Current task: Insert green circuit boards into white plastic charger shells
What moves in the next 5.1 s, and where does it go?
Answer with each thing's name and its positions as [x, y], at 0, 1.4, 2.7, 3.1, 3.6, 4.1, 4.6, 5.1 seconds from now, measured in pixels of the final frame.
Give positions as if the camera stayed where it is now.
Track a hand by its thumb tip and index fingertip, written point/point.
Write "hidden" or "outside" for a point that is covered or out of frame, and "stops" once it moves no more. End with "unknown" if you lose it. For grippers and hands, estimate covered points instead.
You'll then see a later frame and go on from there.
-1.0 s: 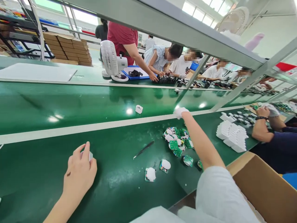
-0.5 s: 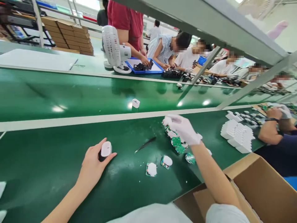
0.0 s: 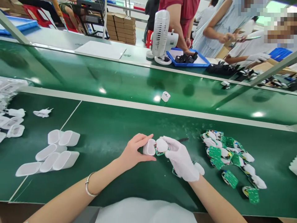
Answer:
green circuit board with white pad: [161, 146] [151, 147] stops
black tweezers: [182, 141] [182, 141] [163, 141] [161, 140] [165, 145] [162, 145] [165, 143] [173, 148]
left hand: [155, 159]/[155, 136] [152, 155]/[156, 140] [149, 152]/[153, 131] [148, 152]/[153, 131] [152, 157]/[154, 140] [152, 158]/[153, 141] [150, 156]/[154, 140] [143, 160]/[150, 136]
right hand: [165, 154]/[164, 138] [173, 146]/[170, 139] [165, 142]/[160, 142] [165, 142]/[159, 142] [169, 148]/[168, 148] [166, 148]/[164, 147] [169, 146]/[162, 145] [167, 142]/[165, 134]

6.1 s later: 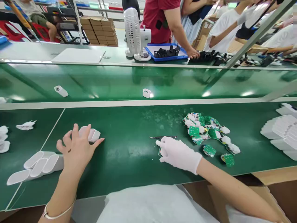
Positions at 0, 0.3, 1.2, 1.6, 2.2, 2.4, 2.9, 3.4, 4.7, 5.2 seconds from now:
white plastic charger shell: [94, 135] [100, 135] [137, 153] [137, 153] [134, 153] [133, 153] [140, 146] [144, 138] [145, 140] [141, 140]
green circuit board with white pad: [162, 152] [164, 153] [143, 147] [140, 151] [140, 149] [140, 148] [141, 147] [144, 138] [145, 140] [142, 140]
black tweezers: [163, 138] [163, 138] [163, 138] [163, 138] [163, 138] [163, 138] [161, 133] [157, 131] [156, 136] [155, 131]
left hand: [100, 137]/[91, 128] [105, 137]/[102, 132] [139, 167]/[139, 160] [140, 167]/[140, 160] [137, 170]/[138, 161] [135, 173]/[137, 160] [143, 155]/[145, 142] [143, 146]/[145, 132] [149, 147]/[143, 140] [143, 146]/[145, 141]
right hand: [163, 158]/[158, 145] [168, 155]/[163, 152] [149, 151]/[143, 142] [152, 150]/[135, 151] [138, 163]/[130, 156] [137, 163]/[127, 154] [163, 133]/[161, 134] [159, 130]/[155, 129] [159, 137]/[154, 134] [156, 130]/[151, 131]

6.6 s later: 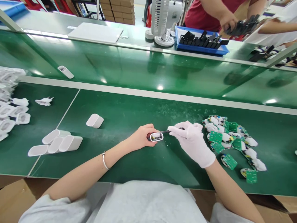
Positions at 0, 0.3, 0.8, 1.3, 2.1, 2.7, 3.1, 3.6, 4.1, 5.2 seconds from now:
white plastic charger shell: [156, 137] [156, 138] [154, 140] [172, 98] [166, 81] stops
white plastic charger shell: [95, 121] [95, 121] [99, 120] [139, 125] [145, 127] [148, 135] [148, 136] [151, 138] [148, 135] [148, 136]
green circuit board with white pad: [196, 154] [196, 154] [196, 154] [196, 154] [197, 152] [156, 137] [153, 137] [152, 138] [149, 135] [148, 137]
black tweezers: [174, 130] [176, 130] [179, 124] [179, 124] [179, 124] [179, 124] [179, 124] [179, 124] [166, 131] [163, 129]
left hand: [155, 142]/[161, 136] [156, 142]/[161, 137] [104, 123]/[98, 113] [147, 128]/[146, 114] [148, 133]/[147, 117] [147, 138]/[154, 124] [147, 136]/[155, 127] [150, 141]/[156, 131] [147, 141]/[155, 131] [148, 142]/[154, 138]
right hand: [172, 130]/[166, 130] [178, 130]/[174, 130] [155, 138]/[150, 138] [174, 93]/[170, 94] [201, 154]/[196, 158] [162, 141]/[158, 133] [159, 142]/[150, 140] [151, 135]/[150, 124] [175, 130]/[166, 129] [172, 131]/[156, 130]

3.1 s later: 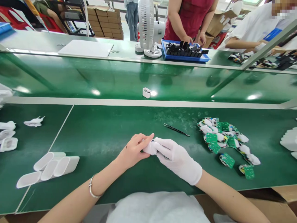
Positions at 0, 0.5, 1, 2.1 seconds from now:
black tweezers: [177, 129] [177, 129] [166, 138] [163, 137]
left hand: [148, 147]/[156, 137] [152, 151]/[157, 141] [149, 151]/[155, 140] [149, 153]/[155, 147]
right hand: [161, 151]/[152, 151] [153, 146]/[150, 133] [174, 137]/[165, 137] [172, 139]/[156, 138]

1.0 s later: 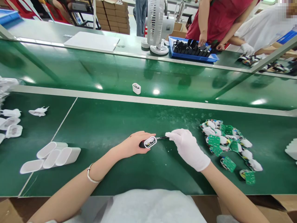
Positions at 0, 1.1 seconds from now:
left hand: [149, 149]/[156, 138] [150, 150]/[156, 145]
right hand: [175, 136]/[167, 135] [173, 137]/[157, 136]

